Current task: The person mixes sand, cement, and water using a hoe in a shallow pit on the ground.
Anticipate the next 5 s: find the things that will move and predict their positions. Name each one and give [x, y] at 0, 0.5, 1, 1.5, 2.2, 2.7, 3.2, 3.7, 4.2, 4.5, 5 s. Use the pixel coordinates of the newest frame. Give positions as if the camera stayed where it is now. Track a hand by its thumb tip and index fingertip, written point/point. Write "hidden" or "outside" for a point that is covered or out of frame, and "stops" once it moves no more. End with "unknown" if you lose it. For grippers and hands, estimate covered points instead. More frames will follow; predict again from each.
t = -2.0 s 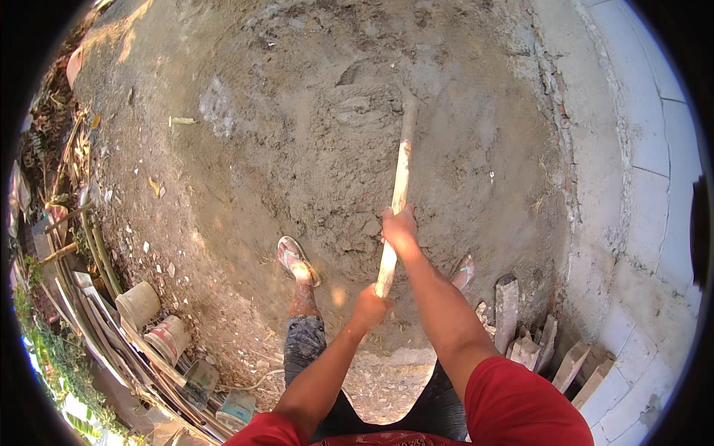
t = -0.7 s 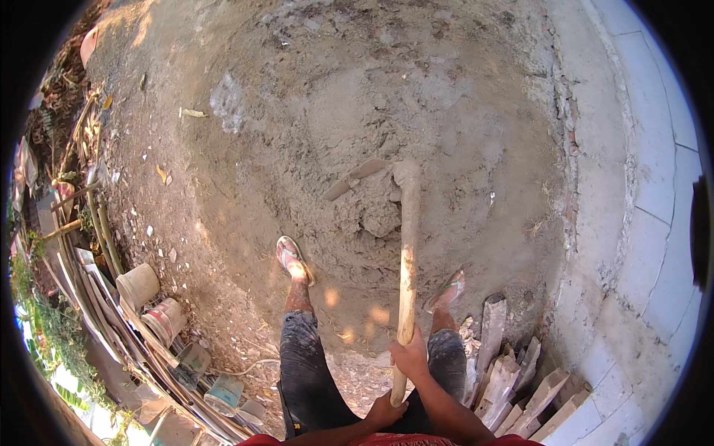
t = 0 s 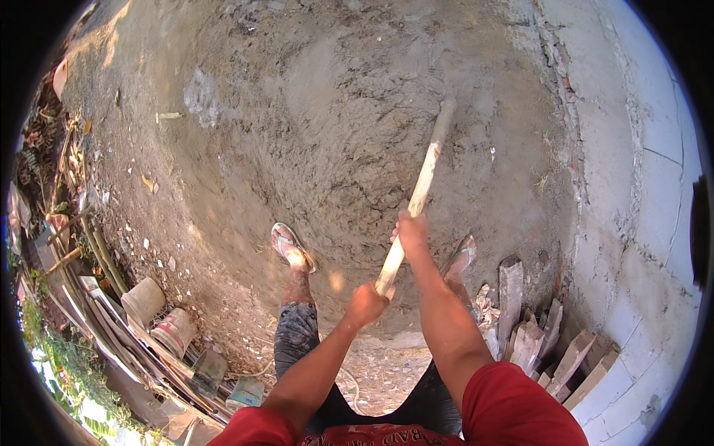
wooden-handled hoe: [428, 167] [483, 200] [426, 244] [363, 104] [386, 244] [482, 102] [398, 276] [253, 119] [373, 231] [433, 115] [393, 234]
left hand: [385, 300]/[378, 293] [414, 323]/[407, 314] [313, 331]/[310, 321] [325, 242]/[315, 236] [332, 400]/[322, 395] [421, 200]/[416, 194] [306, 393]/[300, 387] [295, 233]/[289, 231] [470, 391]/[462, 380] [435, 268]/[419, 257] [342, 359]/[337, 348]
right hand: [400, 211]/[402, 218] [446, 253]/[452, 249] [374, 268]/[374, 273] [334, 152]/[341, 154] [338, 327]/[352, 319] [453, 123]/[450, 130] [335, 330]/[340, 331] [257, 162]/[271, 158] [400, 323]/[418, 303] [420, 172]/[428, 169] [362, 279]/[366, 278]

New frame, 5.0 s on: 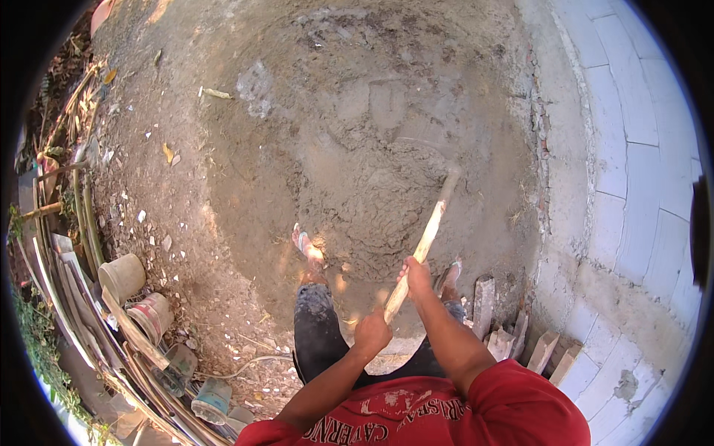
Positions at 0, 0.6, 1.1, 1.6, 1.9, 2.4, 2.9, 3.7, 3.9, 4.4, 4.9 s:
wooden-handled hoe: [433, 225] [534, 277] [372, 408] [324, 413] [345, 381] [297, 315] [195, 193] [374, 143] [397, 183] [392, 170] [416, 184]
left hand: [382, 324]/[376, 316] [236, 266]/[237, 257] [230, 345]/[230, 345] [229, 311]/[230, 304] [240, 378]/[243, 361] [196, 319]/[201, 309] [223, 191]/[222, 200] [381, 166]/[378, 169] [400, 213]/[397, 218] [399, 213]/[388, 212] [408, 212]/[405, 213]
right hand: [403, 258]/[404, 259] [496, 309]/[501, 308] [366, 413]/[366, 412] [313, 426]/[313, 427] [330, 401]/[332, 403] [305, 355]/[316, 353] [234, 319]/[250, 297] [360, 211]/[361, 210] [380, 272]/[381, 268] [357, 278]/[357, 267] [384, 250]/[383, 250]

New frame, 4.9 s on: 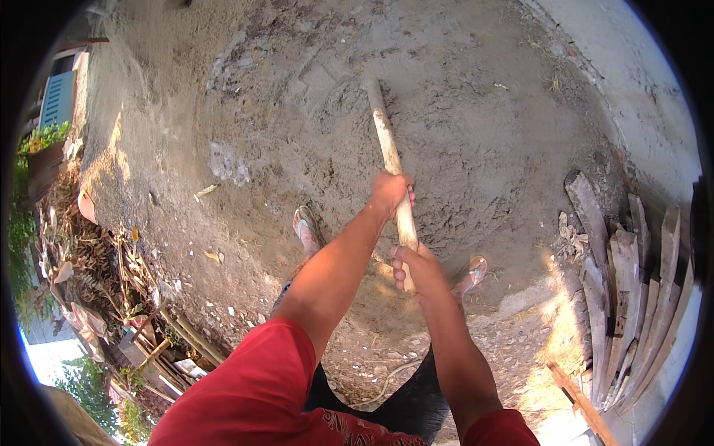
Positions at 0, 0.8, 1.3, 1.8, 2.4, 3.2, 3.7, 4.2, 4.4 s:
wooden-handled hoe: [388, 147] [490, 79] [488, 85] [467, 219] [520, 137] [539, 192] [467, 245] [475, 179] [466, 86]
left hand: [411, 180]/[409, 184] [490, 168]/[461, 144] [468, 179]/[463, 178] [371, 346]/[363, 334] [472, 222]/[464, 217] [455, 270]/[450, 256] [348, 304]/[346, 288] [364, 293]/[356, 280] [404, 194]/[397, 181]
right hand: [394, 254]/[396, 251] [468, 142]/[473, 141] [469, 102]/[469, 108] [412, 267]/[422, 262] [496, 153]/[493, 159] [506, 208]/[505, 211] [424, 249]/[420, 252] [423, 209]/[426, 210] [437, 110]/[439, 114]

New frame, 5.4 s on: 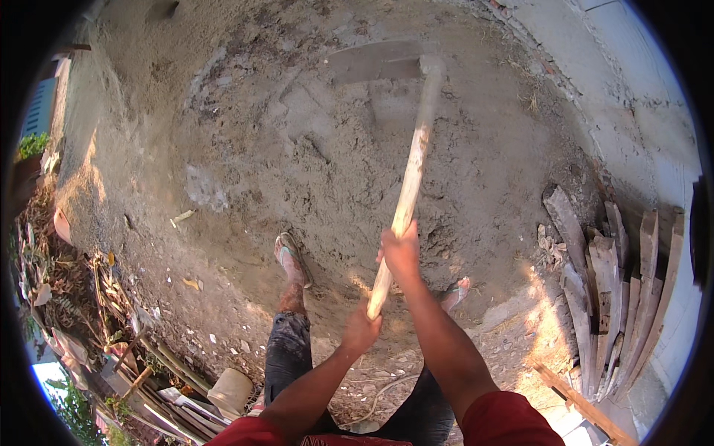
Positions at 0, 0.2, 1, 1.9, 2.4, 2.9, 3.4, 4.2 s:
wooden-handled hoe: [415, 165] [388, 71] [438, 251] [397, 243] [300, 212] [390, 270] [338, 129] [454, 258]
left hand: [379, 312]/[370, 303] [371, 192]/[361, 187] [467, 413]/[467, 392] [417, 284]/[398, 283] [316, 221]/[313, 227] [431, 302]/[423, 297] [363, 149]/[349, 153] [476, 316]/[462, 304]
right hand: [382, 228]/[394, 222] [372, 106]/[377, 110] [438, 338]/[449, 323] [403, 342]/[408, 330] [321, 287]/[322, 282] [440, 387]/[443, 373] [363, 231]/[361, 223] [448, 384]/[453, 373]

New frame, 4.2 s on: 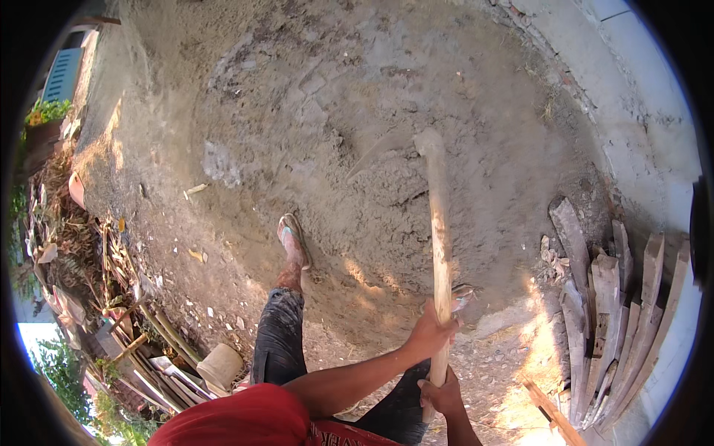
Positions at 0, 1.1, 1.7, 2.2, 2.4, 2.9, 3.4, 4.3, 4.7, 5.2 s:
wooden-handled hoe: [442, 251] [425, 273] [471, 166] [479, 310] [543, 406] [427, 323] [385, 344] stops
left hand: [458, 311]/[446, 298] [453, 347]/[438, 336] [433, 217]/[417, 229] [342, 395]/[347, 377] [366, 445]/[380, 413] [368, 357]/[370, 354] [273, 399]/[276, 382] [188, 389]/[199, 371] [185, 380]/[197, 366] [160, 422]/[177, 423]
right hand: [423, 378]/[430, 369] [417, 405]/[424, 396] [430, 205]/[431, 211] [364, 365]/[368, 367] [399, 421]/[410, 403] outside [330, 425]/[331, 422] [295, 424]/[305, 422] [287, 427]/[297, 422] outside

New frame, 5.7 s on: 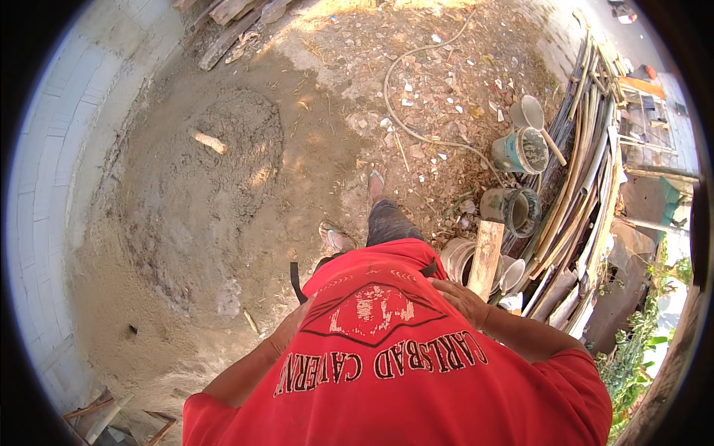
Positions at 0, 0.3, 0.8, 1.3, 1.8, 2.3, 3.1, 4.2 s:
right hand: [441, 330]/[434, 290] [453, 327]/[451, 287] [489, 293]/[495, 255] [498, 286]/[510, 258] [498, 274]/[509, 243] [491, 213]/[492, 177] [503, 127]/[496, 100] [482, 50]/[483, 47]

